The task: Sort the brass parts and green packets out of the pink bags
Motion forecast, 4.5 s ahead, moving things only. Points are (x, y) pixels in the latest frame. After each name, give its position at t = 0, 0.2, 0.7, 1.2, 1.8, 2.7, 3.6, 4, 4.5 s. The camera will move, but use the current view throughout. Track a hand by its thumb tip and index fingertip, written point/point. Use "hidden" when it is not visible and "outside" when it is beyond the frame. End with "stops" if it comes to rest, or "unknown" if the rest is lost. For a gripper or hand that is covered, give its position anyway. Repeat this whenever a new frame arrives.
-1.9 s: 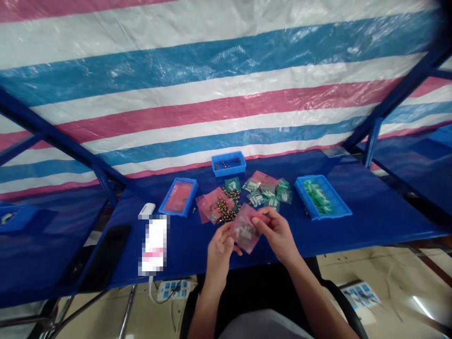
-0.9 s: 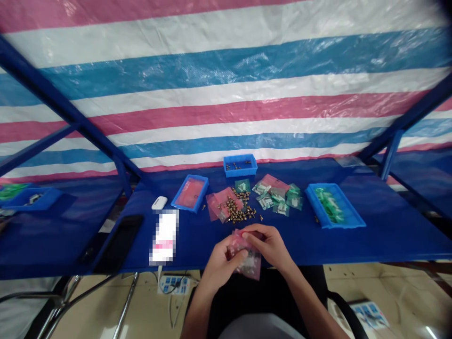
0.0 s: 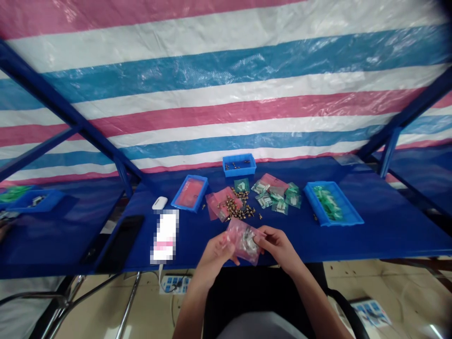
pink plastic bag of parts: (244, 240) (246, 253) (185, 185) (194, 187) (195, 185) (190, 191) stops
left hand: (240, 246)/(246, 239) (246, 248)/(249, 252) (181, 187)/(183, 182) (187, 192)/(198, 189) (199, 189)/(201, 187) (234, 217)/(232, 206) stops
right hand: (255, 238)/(253, 242) (255, 243)/(252, 244) (264, 232)/(255, 236) (262, 230)/(254, 233) (261, 230)/(254, 235) (279, 211)/(272, 209) (258, 207)/(253, 205) (254, 210)/(252, 209) (288, 205)/(280, 193)

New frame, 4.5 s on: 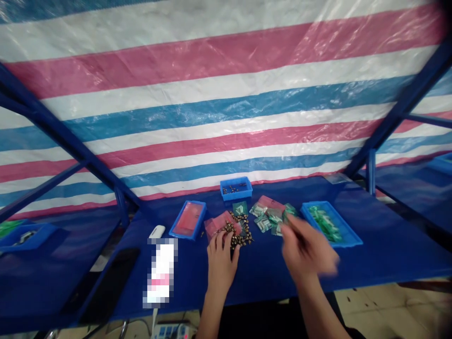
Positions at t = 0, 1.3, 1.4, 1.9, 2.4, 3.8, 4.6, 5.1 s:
right hand: (282, 231)/(275, 219) (259, 244)/(255, 236) (257, 244)/(254, 239) (258, 243)/(256, 242) unknown

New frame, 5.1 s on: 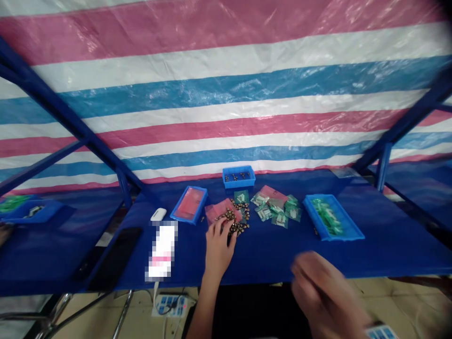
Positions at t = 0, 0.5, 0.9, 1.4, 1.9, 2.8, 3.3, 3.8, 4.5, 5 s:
right hand: (280, 252)/(279, 240) (302, 217)/(311, 201) (260, 236)/(258, 230) (253, 233)/(251, 230) (278, 194)/(281, 179) (246, 231)/(242, 228) (247, 232)/(246, 230) (267, 198)/(280, 176) (251, 230)/(248, 221) (262, 242)/(259, 234)

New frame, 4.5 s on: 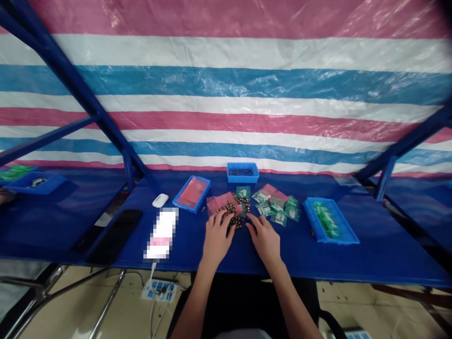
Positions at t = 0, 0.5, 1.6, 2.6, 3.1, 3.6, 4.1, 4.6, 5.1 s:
left hand: (232, 225)/(235, 214) (233, 226)/(235, 214) (235, 227)/(235, 214) (234, 226)/(235, 221) (230, 224)/(234, 222) (222, 221)/(223, 220) (226, 224)/(230, 221) (218, 217)/(220, 211) (225, 221)/(225, 216)
right hand: (250, 224)/(248, 215) (263, 233)/(261, 225) (249, 184)/(246, 180) (242, 223)/(240, 217) (247, 223)/(244, 223) (252, 225)/(247, 220) stops

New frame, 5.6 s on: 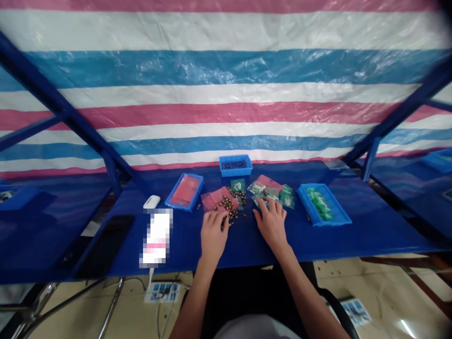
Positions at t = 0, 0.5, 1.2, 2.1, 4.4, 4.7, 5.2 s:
small green packet: (260, 200) (267, 192) (321, 202) hidden hidden hidden hidden
left hand: (226, 219)/(230, 215) (225, 218)/(229, 212) (225, 218)/(228, 214) (234, 223)/(237, 215) stops
right hand: (256, 210)/(256, 200) (262, 202)/(257, 198) (326, 202)/(323, 199) (245, 221)/(243, 211) (261, 161)/(276, 138) (251, 222)/(253, 208) (245, 217)/(239, 207)

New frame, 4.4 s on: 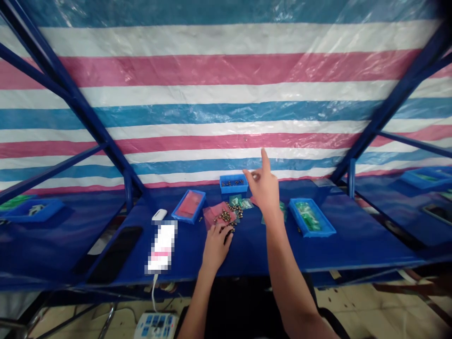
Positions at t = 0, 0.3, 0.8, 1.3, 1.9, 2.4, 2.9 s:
right hand: (249, 177)/(259, 161) (247, 231)/(249, 219) (242, 228)/(237, 219) (239, 232)/(234, 227) (244, 230)/(241, 227) (252, 193)/(254, 183) (246, 227)/(244, 222)

